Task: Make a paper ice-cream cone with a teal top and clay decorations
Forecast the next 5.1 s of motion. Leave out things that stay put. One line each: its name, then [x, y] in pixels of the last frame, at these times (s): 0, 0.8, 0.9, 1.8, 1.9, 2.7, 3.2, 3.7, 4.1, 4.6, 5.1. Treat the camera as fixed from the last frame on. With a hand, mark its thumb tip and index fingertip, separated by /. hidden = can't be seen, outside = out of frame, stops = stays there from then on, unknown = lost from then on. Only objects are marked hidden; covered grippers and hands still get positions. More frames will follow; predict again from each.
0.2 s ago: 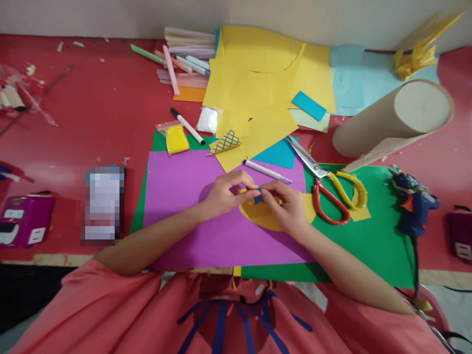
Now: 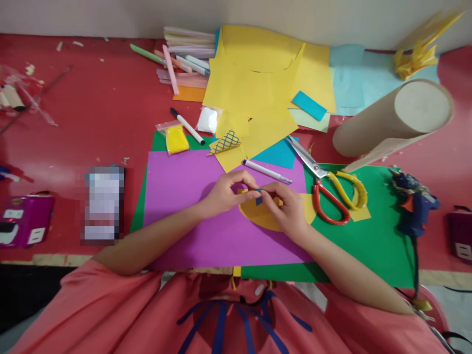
teal paper leaf-shaped top: [259, 198] [256, 194] [256, 195] [256, 192] [256, 192] [254, 189] [252, 193] [251, 194] [252, 194] [251, 195] [255, 205]
right hand: [262, 191]/[258, 196] [261, 193]/[258, 198] [261, 193]/[258, 198] [261, 196]/[257, 198] [262, 196]/[257, 198] [260, 192]/[258, 195] [255, 195]/[253, 202] [255, 197]/[251, 204] [256, 197]/[253, 202] [255, 197]/[255, 207] [256, 199]/[252, 212]

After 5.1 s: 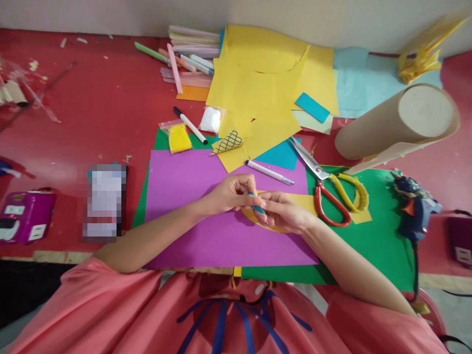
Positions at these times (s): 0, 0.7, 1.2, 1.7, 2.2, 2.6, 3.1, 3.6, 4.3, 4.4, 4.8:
teal paper leaf-shaped top: [257, 206] [255, 192] [259, 192] [257, 190] [253, 193] [251, 203] [258, 190] [256, 188] [257, 185] stops
left hand: [266, 203]/[249, 197] [263, 198]/[257, 190] [258, 190]/[257, 187] [257, 191]/[257, 187] [261, 200]/[254, 194] [264, 214]/[247, 203] [267, 193]/[251, 191] [264, 191]/[252, 188] [259, 192]/[261, 179] [257, 190]/[261, 176] [260, 193]/[263, 183]
right hand: [259, 200]/[254, 212] [257, 194]/[257, 204] [260, 193]/[256, 200] [258, 195]/[251, 195] [256, 201]/[250, 200] [252, 212]/[255, 216] [259, 196]/[252, 194] [263, 193]/[254, 190] [264, 192]/[257, 181] [264, 192]/[256, 181] [263, 191]/[257, 190]

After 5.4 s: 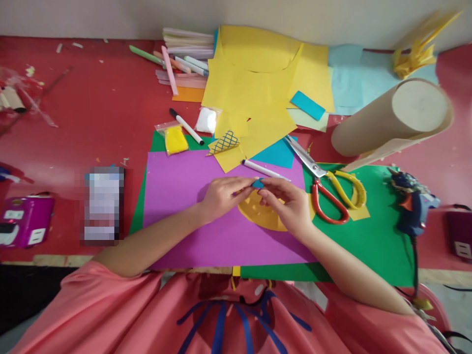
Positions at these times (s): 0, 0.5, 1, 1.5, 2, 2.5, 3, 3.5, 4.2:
teal paper leaf-shaped top: [257, 185] [259, 190] [256, 188] [260, 197] [264, 199] [255, 185] [258, 189] [264, 187] [262, 193]
left hand: [252, 186]/[259, 182] [259, 199]/[263, 186] [251, 185]/[253, 186] [256, 202]/[257, 194] [258, 202]/[263, 199] [250, 185]/[247, 184] [256, 195]/[255, 194] [257, 204]/[258, 188] [256, 206]/[255, 194]
right hand: [259, 192]/[257, 183] [260, 196]/[266, 200] [266, 196]/[272, 196] [269, 189]/[277, 192] [267, 188]/[273, 190] [279, 179]/[275, 175] [259, 195]/[260, 187] [261, 191]/[267, 177] [259, 194]/[263, 182]

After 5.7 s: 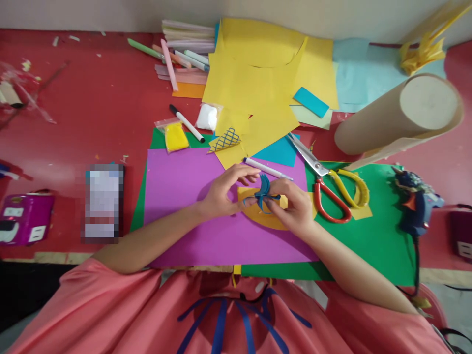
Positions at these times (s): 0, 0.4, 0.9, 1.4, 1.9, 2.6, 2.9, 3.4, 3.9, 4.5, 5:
left hand: [258, 203]/[262, 175] [257, 202]/[263, 178] [258, 202]/[256, 197] [259, 201]/[260, 188] [261, 209]/[261, 180] [259, 204]/[254, 197] [256, 201]/[256, 199] [262, 206]/[267, 179] [259, 209]/[254, 187] [260, 203]/[254, 198] [259, 203]/[252, 193]
right hand: [267, 197]/[266, 199] [269, 194]/[269, 196] [264, 198]/[263, 199] [268, 197]/[264, 198] [267, 198]/[263, 198] [266, 200]/[262, 200] [267, 197]/[263, 198] [267, 198]/[263, 198] [266, 200]/[262, 200] [267, 200]/[261, 201] [268, 194]/[271, 188]

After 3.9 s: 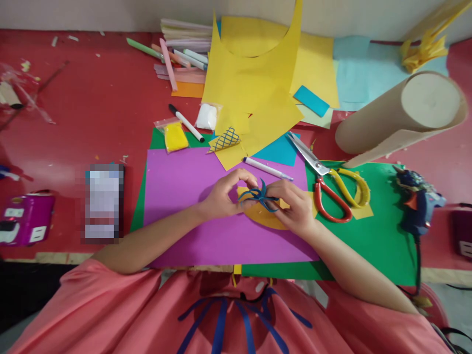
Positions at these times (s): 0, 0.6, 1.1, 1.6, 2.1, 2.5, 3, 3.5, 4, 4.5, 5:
teal paper leaf-shaped top: [261, 196] [260, 197] [257, 193] [258, 195] [257, 193] [256, 195] [256, 199] [257, 198] [263, 187] [259, 182] [256, 193]
left hand: [259, 209]/[254, 187] [260, 203]/[254, 198] [259, 203]/[252, 193] [259, 203]/[254, 196] [259, 208]/[246, 183] [256, 200]/[252, 191] [258, 207]/[250, 199] [257, 204]/[255, 198] [254, 191]/[250, 179] [250, 186]/[256, 177] [261, 201]/[271, 179]
right hand: [266, 200]/[262, 200] [267, 200]/[261, 201] [268, 194]/[271, 188] [268, 192]/[274, 188] [266, 191]/[274, 185] [263, 196]/[279, 186] [260, 201]/[259, 201] [261, 200]/[259, 201] [267, 189]/[267, 189] [263, 190]/[266, 181] [262, 191]/[260, 186]

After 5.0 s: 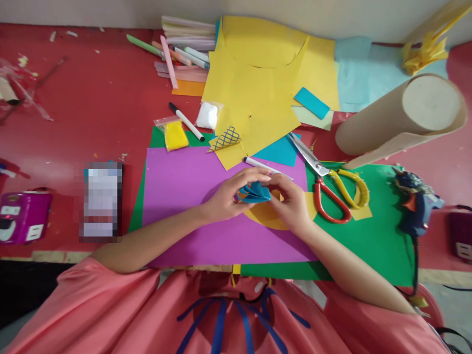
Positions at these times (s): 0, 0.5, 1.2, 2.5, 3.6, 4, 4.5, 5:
teal paper leaf-shaped top: [256, 193] [252, 184] [251, 176] [246, 196] [250, 184] [249, 183] [249, 177] [250, 177]
left hand: [261, 201]/[272, 180] [259, 193]/[266, 173] [246, 175]/[256, 153] [252, 205]/[263, 177] [256, 176]/[264, 163] [249, 167]/[264, 165] [237, 165]/[262, 157] [234, 188]/[255, 153]
right hand: [262, 191]/[260, 186] [269, 193]/[263, 194] [267, 193]/[260, 195] [254, 204]/[249, 192] [264, 193]/[257, 193] [264, 194]/[254, 195] [268, 189]/[262, 194] [263, 188]/[264, 194]

